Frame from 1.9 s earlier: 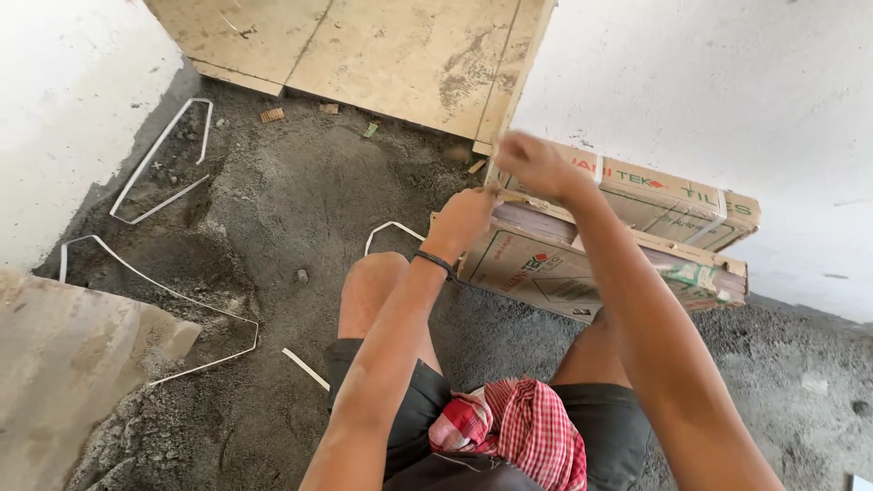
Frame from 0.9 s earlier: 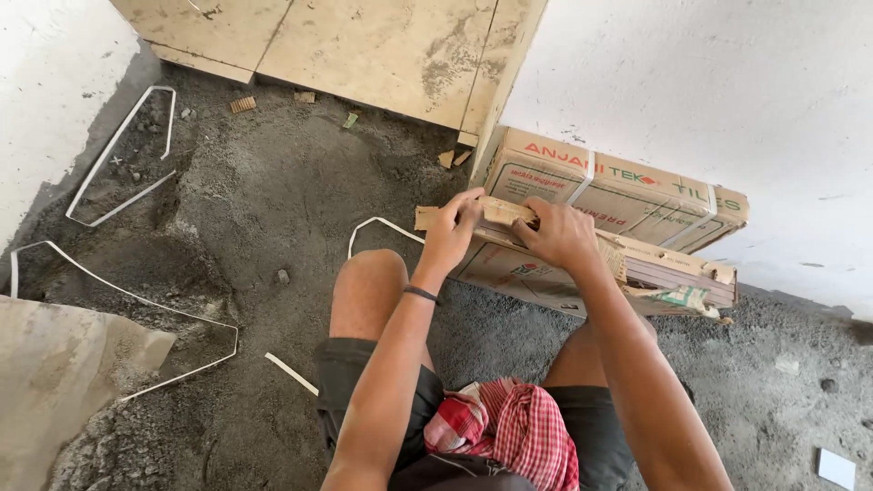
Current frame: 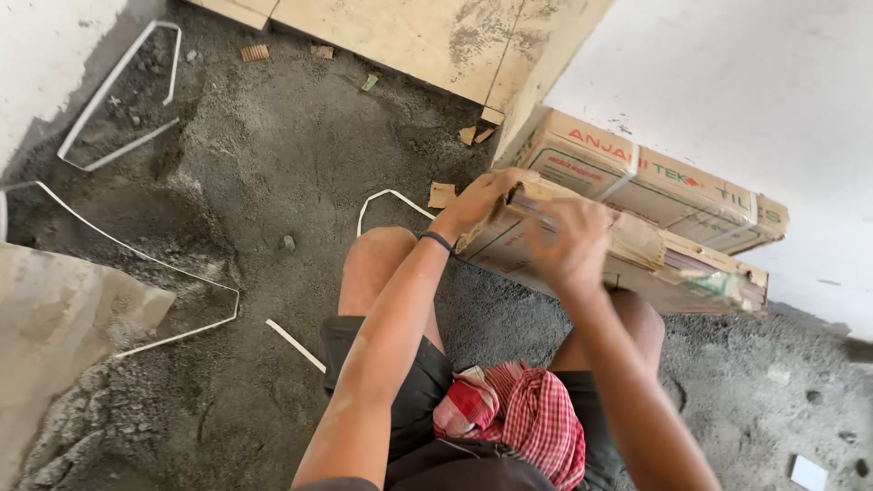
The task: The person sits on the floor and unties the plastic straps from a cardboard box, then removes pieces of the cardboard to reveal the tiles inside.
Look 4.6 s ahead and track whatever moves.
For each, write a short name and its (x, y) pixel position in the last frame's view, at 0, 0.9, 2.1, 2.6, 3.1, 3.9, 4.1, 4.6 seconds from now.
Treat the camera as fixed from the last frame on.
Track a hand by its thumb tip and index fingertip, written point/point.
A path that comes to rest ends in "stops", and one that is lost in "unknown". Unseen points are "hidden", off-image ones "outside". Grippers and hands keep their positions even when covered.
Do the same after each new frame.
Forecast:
torn cardboard tile box: (607, 252) (571, 251) (617, 268) (599, 274) (592, 261) (574, 255) (575, 253) (582, 247)
stack of tiles: (640, 229) (640, 229) (635, 241) (624, 251) (630, 246) (615, 242) (618, 239) (616, 235)
torn cardboard sheet: hidden hidden hidden (620, 306) (612, 291) (577, 279) (573, 276) (586, 268)
left hand: (515, 170)/(536, 170) (539, 167)/(559, 176) (551, 190)/(553, 168) (542, 181)/(552, 168) (537, 185)/(538, 164) (521, 183)/(521, 159) (519, 181)/(517, 157) (526, 180)/(524, 157)
right hand: (532, 211)/(543, 201) (509, 214)/(519, 211) (703, 330)/(719, 320) (627, 390)/(634, 381) (654, 321)/(653, 348) (645, 332)/(637, 340) (629, 340)/(619, 336) (616, 339)/(652, 348)

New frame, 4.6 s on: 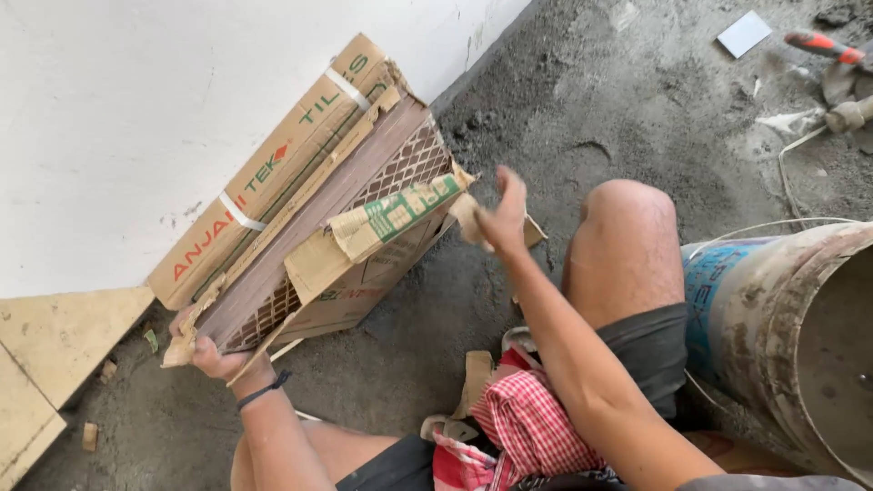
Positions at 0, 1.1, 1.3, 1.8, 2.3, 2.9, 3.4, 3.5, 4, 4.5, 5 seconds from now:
torn cardboard tile box: (334, 252) (280, 293) (287, 289) (270, 242) (268, 250) (230, 270) (241, 264) (241, 277) (273, 288) (289, 223) (262, 270)
stack of tiles: (321, 225) (277, 243) (270, 273) (273, 307) (290, 308) (263, 324) (278, 290) (280, 297) (313, 294) (315, 287) (319, 282)
torn cardboard sheet: (362, 252) (378, 228) (384, 239) (439, 264) (478, 285) (438, 309) stops
left hand: (201, 337)/(191, 311) (211, 336)/(193, 310) (211, 340)/(190, 313) (215, 346)/(195, 317) (225, 333)/(210, 299) (237, 351)/(167, 333) (224, 359)/(185, 355) (228, 364)/(191, 363) (203, 363)/(219, 342) (205, 298)/(222, 284) (213, 368)/(235, 355)
right hand: (472, 217)/(497, 180) (281, 360)/(251, 327) (290, 356)/(267, 337) (358, 341)/(349, 333) (474, 386)/(470, 380) (274, 319)/(240, 310) (264, 318)/(198, 291) (263, 318)/(199, 294) (290, 332)/(240, 297) (293, 334)/(200, 307) (291, 347)/(236, 317)

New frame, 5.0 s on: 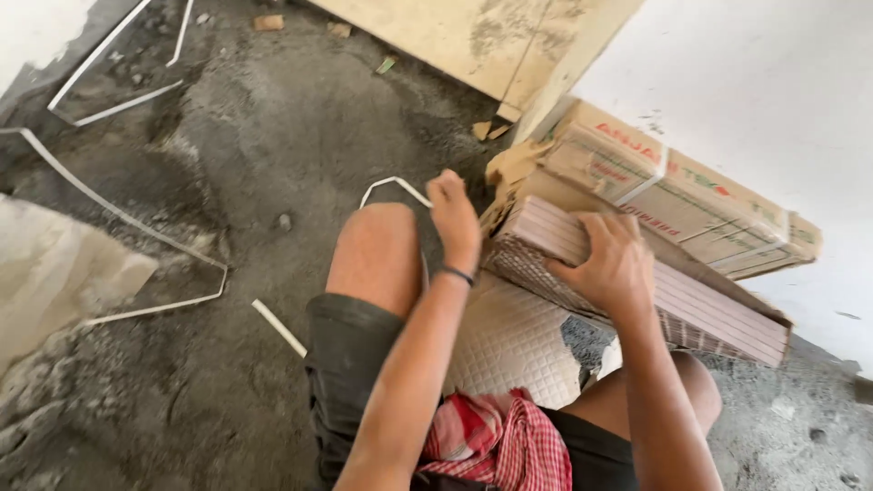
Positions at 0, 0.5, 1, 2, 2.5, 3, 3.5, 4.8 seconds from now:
torn cardboard tile box: (648, 243) (640, 227) (654, 227) (664, 231) (692, 241) (686, 242) (711, 254) (655, 253)
stack of tiles: (634, 286) (634, 284) (648, 277) (658, 275) (683, 287) (692, 290) (682, 293) (672, 300)
left hand: (461, 176)/(464, 187) (505, 253)/(478, 222) (504, 270)/(472, 234) (495, 286)/(499, 270) (484, 282)/(498, 269) (486, 268)/(476, 271) (412, 296)/(403, 280) (494, 216)/(489, 234)
right hand: (547, 263)/(573, 215) (557, 254)/(590, 205) (555, 242)/(590, 201) (556, 239)/(591, 199) (573, 248)/(612, 202) (585, 246)/(625, 205) (589, 254)/(626, 217) (576, 267)/(614, 226)

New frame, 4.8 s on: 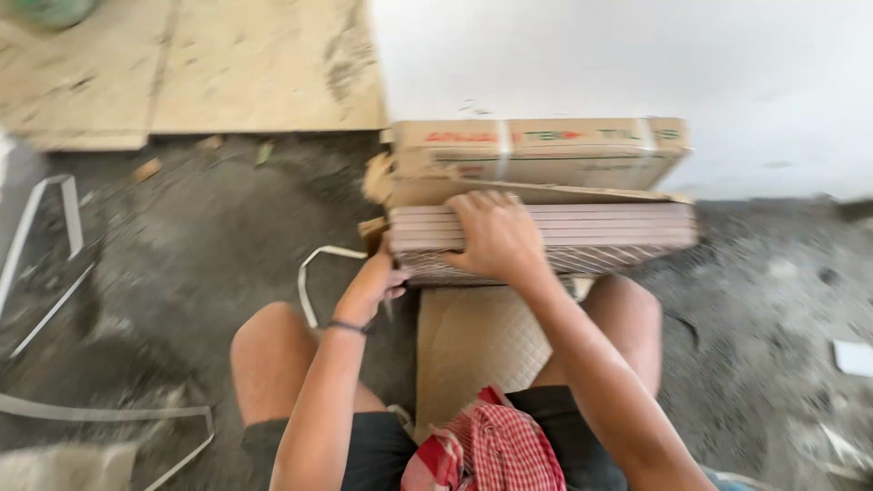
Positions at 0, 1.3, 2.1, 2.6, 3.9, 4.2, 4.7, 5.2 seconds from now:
torn cardboard tile box: (532, 194) (535, 218) (530, 259) (523, 192) (505, 149) (507, 140) (572, 124) (572, 124)
stack of tiles: (539, 239) (543, 262) (523, 289) (519, 279) (504, 203) (512, 185) (587, 169) (587, 169)
left hand: (387, 238)/(403, 250) (419, 244)/(425, 239) (404, 257)/(412, 263) (404, 274)/(410, 277) (387, 153)/(371, 136) (391, 147)/(376, 129) (474, 137)/(442, 107) outside
right hand: (446, 255)/(457, 203) (469, 288)/(475, 230) (695, 258)/(687, 258) (652, 174)/(647, 157) (666, 178)/(689, 171) (672, 233)/(696, 223) (601, 280)/(602, 278) (620, 400)/(612, 386)

